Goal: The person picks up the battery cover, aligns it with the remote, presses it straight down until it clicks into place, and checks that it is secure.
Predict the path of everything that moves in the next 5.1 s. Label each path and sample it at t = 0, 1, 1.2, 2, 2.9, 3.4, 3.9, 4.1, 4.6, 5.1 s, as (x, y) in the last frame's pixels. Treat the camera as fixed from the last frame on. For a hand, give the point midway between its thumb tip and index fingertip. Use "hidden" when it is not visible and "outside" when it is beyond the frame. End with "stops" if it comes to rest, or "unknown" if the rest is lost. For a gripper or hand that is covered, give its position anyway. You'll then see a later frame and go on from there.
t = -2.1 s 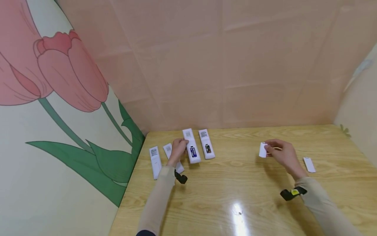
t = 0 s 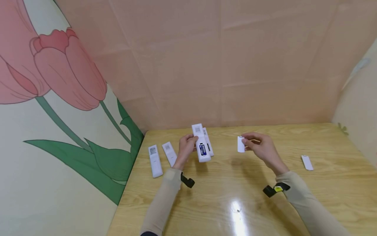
white remote with blue batteries: (201, 143) (206, 145) (207, 145) (212, 146) (215, 148) (217, 149) stops
white battery cover: (241, 144) (232, 146) (232, 145) (227, 146) (222, 149) (219, 153) stops
left hand: (204, 135) (209, 138) (210, 138) (216, 139) (219, 141) (221, 142) stops
right hand: (249, 138) (240, 140) (240, 140) (236, 140) (230, 142) (228, 145) (228, 147) stops

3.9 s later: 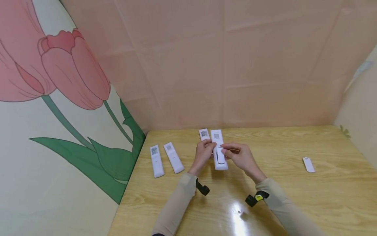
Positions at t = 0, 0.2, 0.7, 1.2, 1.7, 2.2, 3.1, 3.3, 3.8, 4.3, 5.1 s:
white remote with blue batteries: (219, 149) (219, 150) (220, 149) (220, 149) (220, 149) (220, 148) (220, 148) (219, 148) (219, 149) (215, 147) (207, 148)
white battery cover: (221, 155) (221, 156) (221, 156) (222, 156) (222, 156) (221, 156) (221, 157) (221, 156) (221, 157) (217, 156) (209, 156)
left hand: (222, 142) (223, 142) (223, 142) (224, 142) (223, 141) (223, 141) (223, 141) (223, 141) (223, 141) (218, 140) (210, 141)
right hand: (229, 148) (229, 149) (229, 150) (228, 151) (229, 150) (229, 150) (229, 151) (229, 151) (229, 152) (227, 154) (221, 160)

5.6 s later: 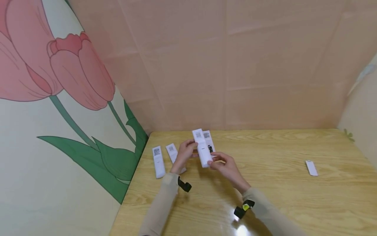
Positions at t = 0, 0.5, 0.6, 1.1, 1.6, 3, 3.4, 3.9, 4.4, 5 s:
white remote with blue batteries: (203, 148) (196, 147) (196, 146) (194, 148) (193, 146) (193, 147) (192, 146) (190, 148) (190, 148) (188, 145)
white battery cover: (204, 156) (199, 154) (198, 153) (195, 154) (193, 155) (193, 158) stops
left hand: (205, 142) (199, 140) (198, 140) (195, 143) (194, 144) (195, 153) (195, 153) (193, 153) (193, 148) (199, 143)
right hand: (217, 158) (211, 156) (210, 155) (206, 156) (204, 158) (203, 159) (202, 158) (201, 160) (204, 159) (222, 153)

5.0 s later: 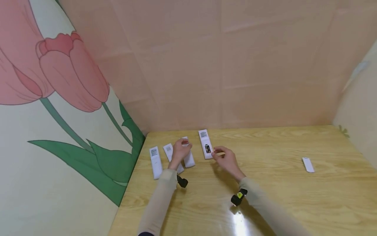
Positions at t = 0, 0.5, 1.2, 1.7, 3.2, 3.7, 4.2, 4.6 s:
left hand: (197, 142) (200, 142) (206, 141) (210, 142) (212, 141) (213, 141) (210, 140) (208, 139)
right hand: (220, 151) (240, 148) (260, 148) (277, 148) (314, 158) (316, 161) (318, 161) (321, 159)

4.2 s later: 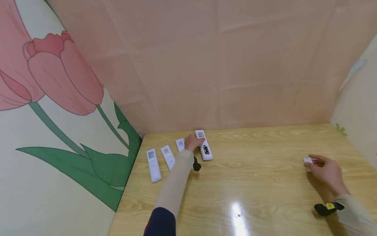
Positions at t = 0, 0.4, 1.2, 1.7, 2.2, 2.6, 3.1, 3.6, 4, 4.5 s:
white remote with black batteries: (204, 145) (203, 144) (204, 144) (204, 145) (204, 146) (206, 147) (208, 149) (209, 150) (211, 151) (213, 152)
white battery cover: (309, 163) (309, 164) (305, 162) (295, 161) (289, 160) (284, 158) (276, 156) (267, 155) (258, 156) (252, 156)
left hand: (208, 141) (206, 140) (204, 143) (206, 143) (207, 142) (208, 141) (211, 143) (212, 144) (213, 144) (217, 146)
right hand: (316, 160) (319, 158) (313, 157) (303, 156) (295, 155) (292, 152) (283, 151) (275, 150) (266, 149) (260, 149)

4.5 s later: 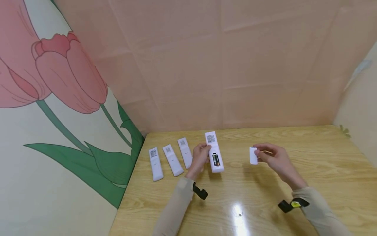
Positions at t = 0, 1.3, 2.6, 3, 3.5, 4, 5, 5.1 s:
white remote with black batteries: (214, 152) (222, 154) stops
white battery cover: (253, 155) (239, 156) (230, 161) (229, 162) stops
left hand: (218, 145) (225, 146) (230, 148) stops
right hand: (262, 149) (247, 150) (239, 155) (237, 155) (237, 156) stops

